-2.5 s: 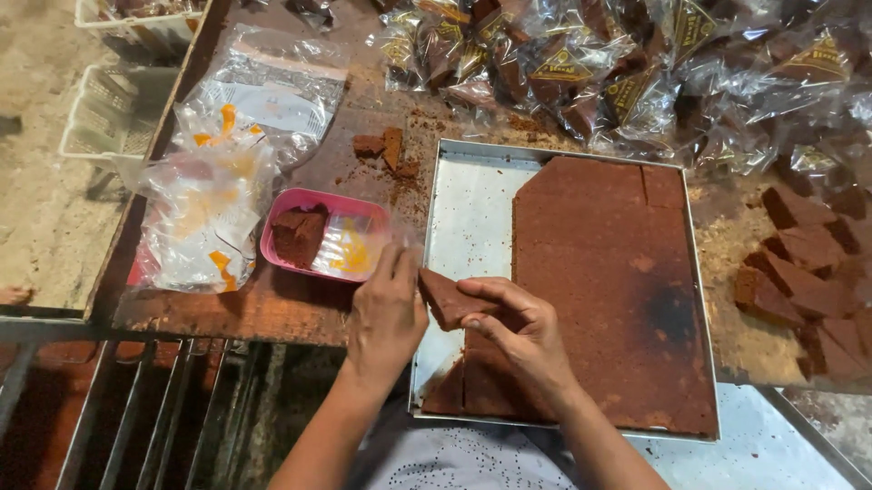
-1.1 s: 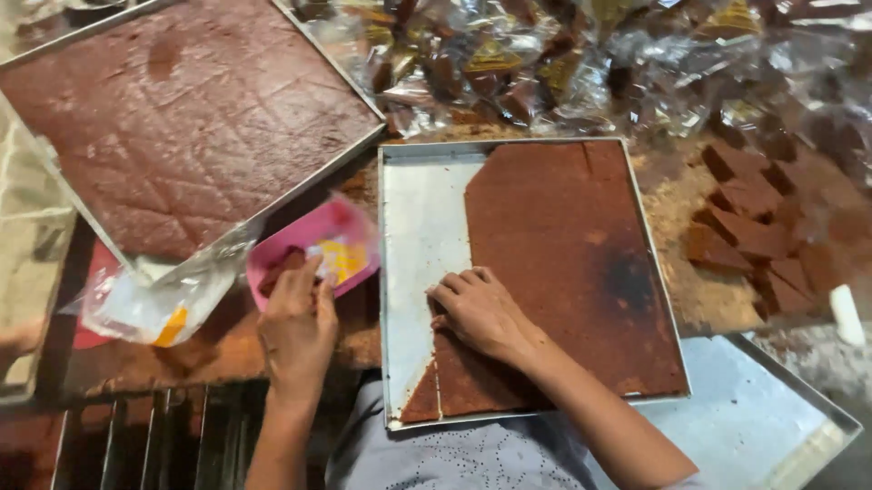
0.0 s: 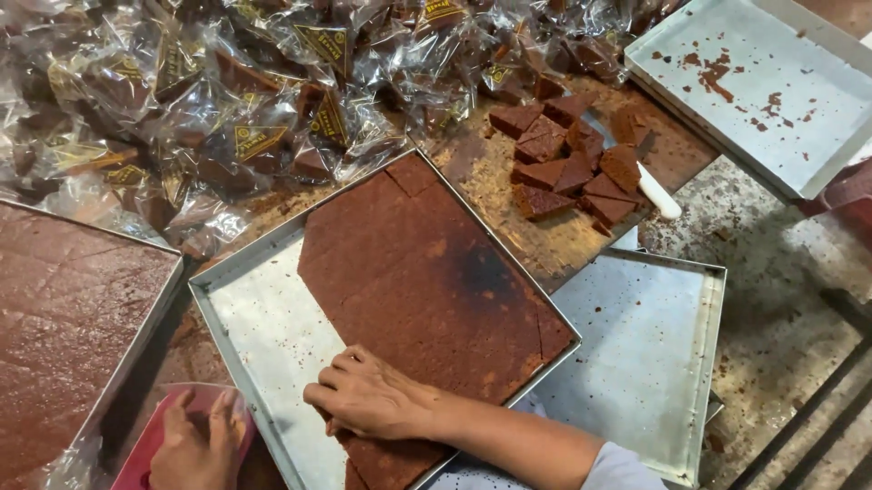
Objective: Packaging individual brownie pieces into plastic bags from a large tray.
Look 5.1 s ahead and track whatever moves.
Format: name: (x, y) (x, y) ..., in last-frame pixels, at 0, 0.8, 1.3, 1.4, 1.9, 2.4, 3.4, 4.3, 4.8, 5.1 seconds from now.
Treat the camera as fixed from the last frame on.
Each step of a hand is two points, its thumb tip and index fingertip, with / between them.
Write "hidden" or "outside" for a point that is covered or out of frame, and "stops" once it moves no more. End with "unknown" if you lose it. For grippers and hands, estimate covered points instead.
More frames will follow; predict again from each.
triangular brownie piece: (331, 412) (361, 380) (360, 381) (360, 385) (358, 387) (365, 386) (340, 376) hidden hidden hidden
triangular brownie piece: (353, 478) (353, 478) (353, 478) (353, 478) (353, 478) (353, 478) hidden outside (355, 435) (344, 394)
clear bag with gold label: hidden (218, 404) (218, 405) (214, 408) (209, 427) (195, 415) (290, 373) hidden hidden hidden
clear bag with gold label: hidden hidden hidden hidden hidden hidden hidden (171, 466) (192, 446) (191, 451)
left hand: (220, 395)/(185, 392) (211, 426)/(195, 379) (193, 412)/(190, 392) (190, 408)/(182, 401) (202, 426)/(192, 420) (191, 455)/(187, 439) (338, 449)/(335, 407) (220, 444)/(201, 425) (213, 470)/(203, 425) (279, 459)/(247, 408)
right hand: (328, 423)/(323, 399) (398, 383)/(364, 365) (388, 389)/(357, 366) (387, 389)/(359, 370) (385, 403)/(363, 372) (388, 393)/(372, 369) (337, 434)/(340, 405) outside/(321, 486) (332, 460)/(308, 454) (341, 403)/(346, 384)

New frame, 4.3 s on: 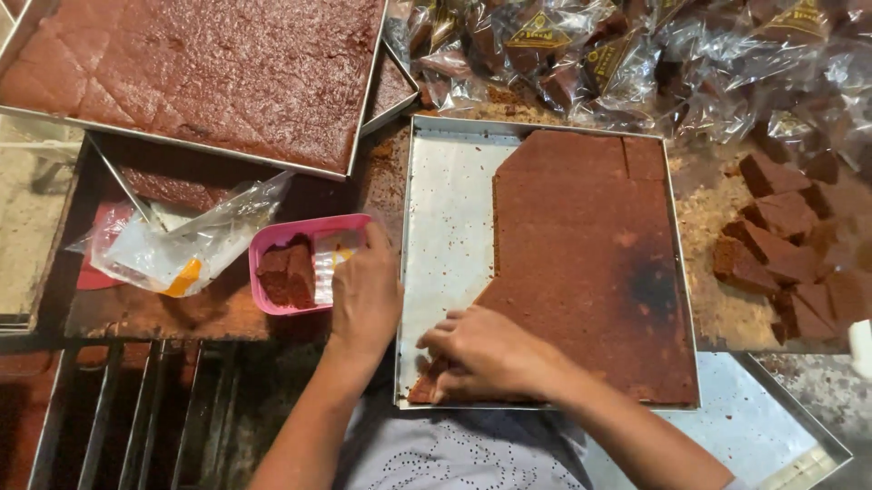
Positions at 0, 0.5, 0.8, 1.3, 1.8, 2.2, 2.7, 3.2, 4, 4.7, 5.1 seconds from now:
triangular brownie piece: (426, 385) (463, 335) (478, 298) hidden hidden hidden hidden hidden hidden hidden hidden
triangular brownie piece: hidden hidden hidden hidden (477, 319) (523, 286) (499, 261) hidden hidden hidden hidden
triangular brownie piece: hidden hidden hidden hidden hidden (472, 349) (472, 349) (472, 349) (486, 290) hidden hidden
clear bag with gold label: (343, 252) (372, 250) (384, 253) (486, 302) hidden hidden hidden hidden hidden hidden hidden
clear bag with gold label: hidden hidden hidden hidden (379, 246) (374, 217) (497, 245) hidden hidden hidden hidden
clear bag with gold label: hidden hidden hidden hidden hidden hidden hidden (372, 240) (450, 243) hidden hidden
left hand: (381, 264)/(381, 239) (375, 279)/(386, 240) (433, 309)/(442, 253) (508, 334)/(529, 298) (391, 257)/(381, 250) (407, 280)/(417, 238) (509, 313)/(542, 260) (393, 258)/(377, 242) (454, 306)/(468, 224) (409, 251)/(371, 218) (398, 257)/(379, 254)
right hand: (434, 386)/(431, 353) (467, 342)/(450, 323) (510, 305)/(520, 294) (499, 337)/(480, 329) (496, 345)/(474, 305) (517, 313)/(515, 276) (490, 306)/(492, 271) (565, 262)/(545, 249) (502, 315)/(502, 283) (568, 237)/(565, 205) (488, 405)/(472, 370)

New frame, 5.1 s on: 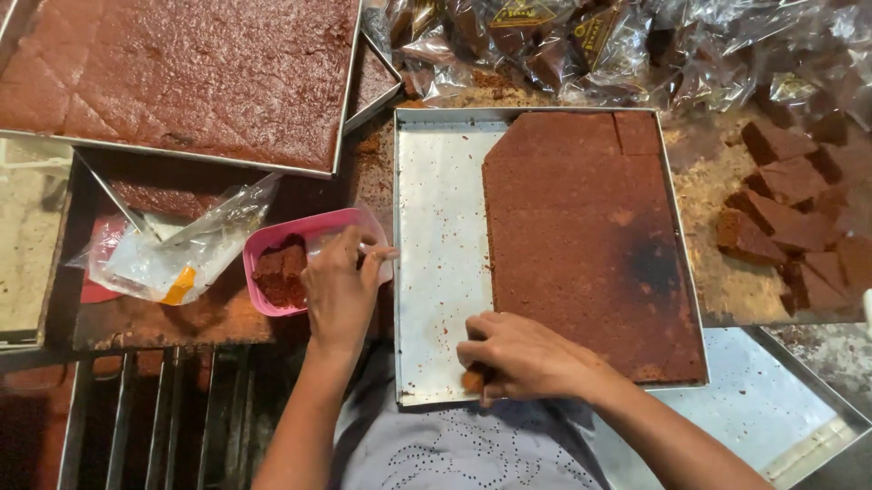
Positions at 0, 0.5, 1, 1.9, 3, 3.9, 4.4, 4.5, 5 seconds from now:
triangular brownie piece: (474, 378) (505, 279) (468, 237) hidden hidden hidden hidden hidden hidden
triangular brownie piece: hidden (513, 149) (513, 149) (507, 154) (466, 226) hidden hidden hidden hidden
triangular brownie piece: hidden hidden hidden hidden (509, 176) (507, 169) (515, 226) (531, 221) (475, 281)
triangular brownie piece: hidden hidden hidden hidden hidden (511, 198) (494, 241) (488, 242) (434, 249)
clear bag with gold label: (365, 242) (363, 250) (470, 231) hidden hidden hidden hidden hidden hidden
clear bag with gold label: hidden hidden hidden (371, 251) (474, 225) hidden hidden hidden hidden
clear bag with gold label: hidden hidden hidden hidden hidden (373, 258) (384, 217) (401, 219) (454, 247)
left hand: (389, 255)/(370, 254) (378, 261)/(376, 256) (466, 300)/(499, 233) (380, 251)/(366, 248) (493, 302)/(514, 217) (372, 256)/(369, 249) (423, 249)/(428, 236) (421, 245)/(418, 237) (456, 286)/(469, 224)
right hand: (488, 398)/(470, 364) (523, 295)/(524, 263) (489, 279)/(500, 257) (521, 151)/(501, 134) (498, 279)/(500, 264) (507, 185)/(515, 157) (525, 259)/(528, 234) (537, 250)/(550, 225) (493, 304)/(503, 277)

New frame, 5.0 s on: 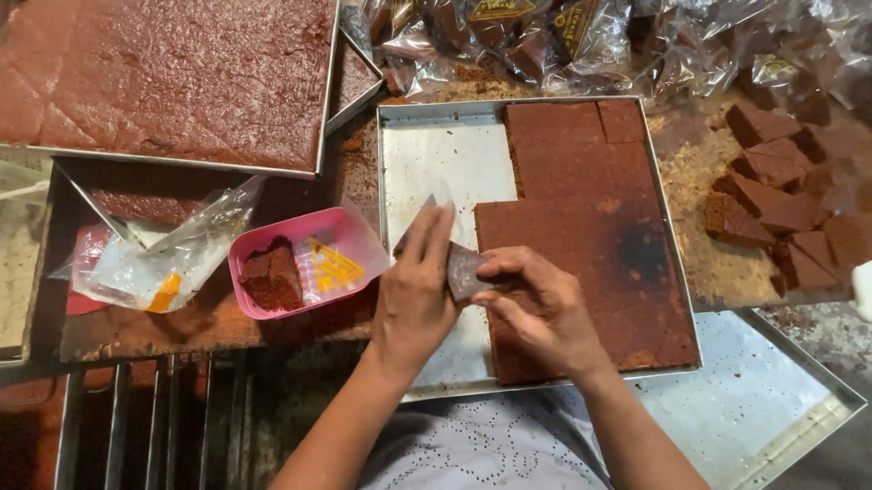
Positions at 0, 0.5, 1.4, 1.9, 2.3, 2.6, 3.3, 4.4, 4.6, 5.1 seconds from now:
triangular brownie piece: (406, 245) (406, 245) (464, 260) hidden hidden hidden hidden hidden hidden hidden
triangular brownie piece: hidden hidden (523, 121) (523, 121) (527, 109) (568, 163) (480, 259) hidden hidden hidden
triangular brownie piece: hidden hidden hidden hidden hidden hidden (547, 127) (563, 129) (614, 152) (548, 249)
clear bag with gold label: hidden (348, 236) (433, 230) hidden hidden hidden hidden hidden hidden hidden
clear bag with gold label: hidden hidden hidden hidden (355, 243) (354, 252) (453, 233) hidden hidden hidden
left hand: (447, 278)/(456, 215) (391, 233)/(347, 197) (431, 278)/(444, 203) (373, 248)/(332, 195) (355, 247)/(354, 241) (356, 253)/(349, 244) (446, 297)/(456, 223) (340, 266)/(360, 231) (339, 265)/(355, 245) (367, 256)/(370, 227)
right hand: (484, 294)/(492, 266) (534, 106)/(569, 41) (467, 285)/(470, 248) (544, 62)/(599, 22) (517, 122)/(543, 93) (584, 167)/(575, 133) (465, 283)/(489, 258) (573, 121)/(560, 111) (626, 165)/(621, 129) (549, 267)/(552, 230)

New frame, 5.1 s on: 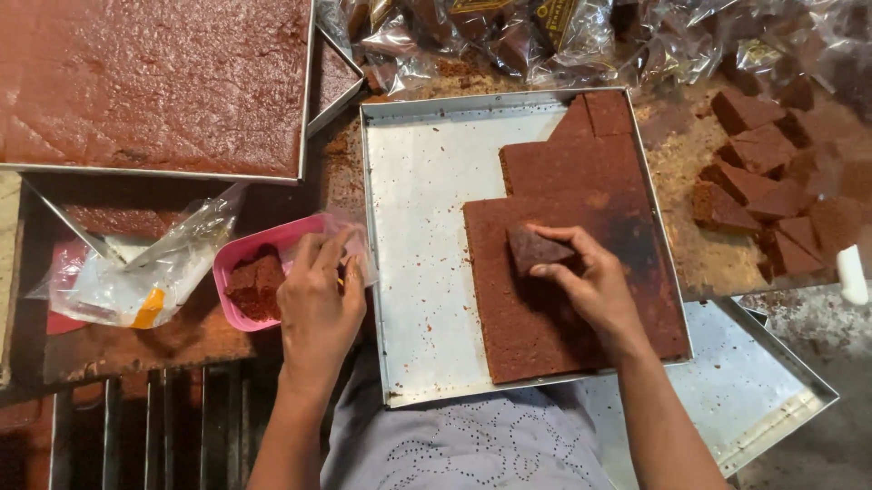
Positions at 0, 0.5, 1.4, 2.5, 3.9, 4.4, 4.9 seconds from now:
triangular brownie piece: (537, 248) (498, 265) hidden hidden hidden hidden hidden
triangular brownie piece: hidden (533, 230) (524, 252) (517, 216) hidden hidden hidden
triangular brownie piece: (575, 122) (575, 122) (575, 122) (575, 122) (476, 249) hidden hidden
triangular brownie piece: hidden hidden hidden hidden (602, 103) (602, 103) (618, 89)
clear bag with gold label: (347, 245) (475, 239) hidden hidden hidden hidden hidden
clear bag with gold label: hidden hidden (344, 246) (514, 216) hidden hidden hidden
clear bag with gold label: hidden hidden hidden hidden (455, 233) outside hidden
left hand: (353, 263)/(355, 233) (468, 299)/(485, 225) (352, 250)/(343, 246) (478, 295)/(488, 251) (446, 297)/(460, 222) (372, 239)/(356, 195) (372, 260)/(355, 260)
right hand: (538, 266)/(540, 229) (486, 291)/(509, 269) (534, 250)/(511, 233) (530, 210)/(518, 177) (479, 283)/(491, 270) (633, 112)/(647, 73) (600, 113)/(626, 95)

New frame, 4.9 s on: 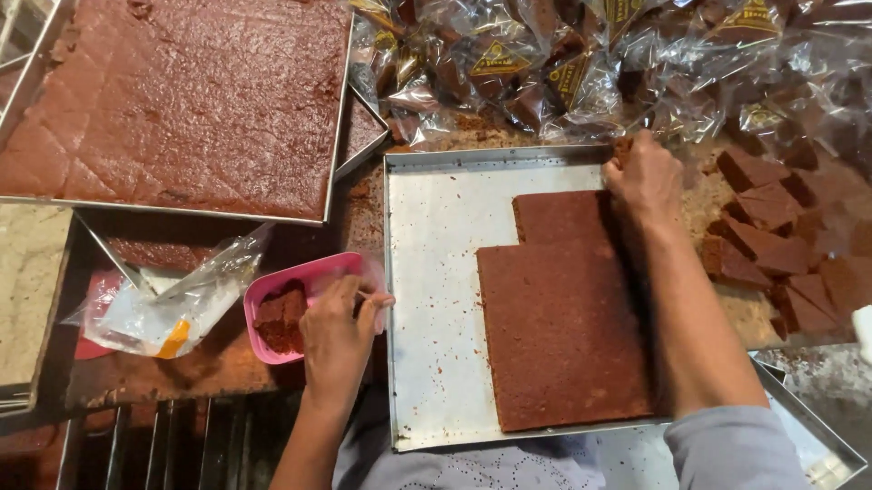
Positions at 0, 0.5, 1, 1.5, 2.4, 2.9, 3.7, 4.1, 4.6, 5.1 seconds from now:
triangular brownie piece: (623, 150) (553, 269) (483, 322) (485, 278) hidden hidden hidden hidden hidden hidden
triangular brownie piece: hidden (585, 176) (585, 176) (585, 176) (579, 178) (461, 326) (491, 321) hidden hidden hidden
triangular brownie piece: hidden hidden hidden hidden hidden (529, 211) (529, 211) (525, 209) (550, 248) (526, 298)
clear bag with gold label: (365, 289) (358, 290) (382, 256) (470, 275) hidden hidden hidden hidden hidden hidden
clear bag with gold label: hidden hidden hidden hidden (362, 294) (399, 283) (487, 317) hidden hidden hidden
left hand: (386, 303)/(369, 301) (372, 313)/(370, 306) (409, 325)/(418, 270) (500, 358)/(513, 289) (363, 300)/(363, 290) (431, 317)/(429, 259) (472, 338)/(490, 295) (371, 298)/(359, 279) (364, 307)/(357, 288) (368, 293)/(368, 286)
right hand: (606, 170)/(631, 154) (563, 277)/(562, 232) (507, 342)/(498, 303) (485, 345)/(467, 316) (601, 173)/(596, 160) (498, 338)/(476, 312) (523, 339)/(507, 330) (531, 213)/(528, 186) (547, 265)/(560, 229) (554, 315)/(553, 297)

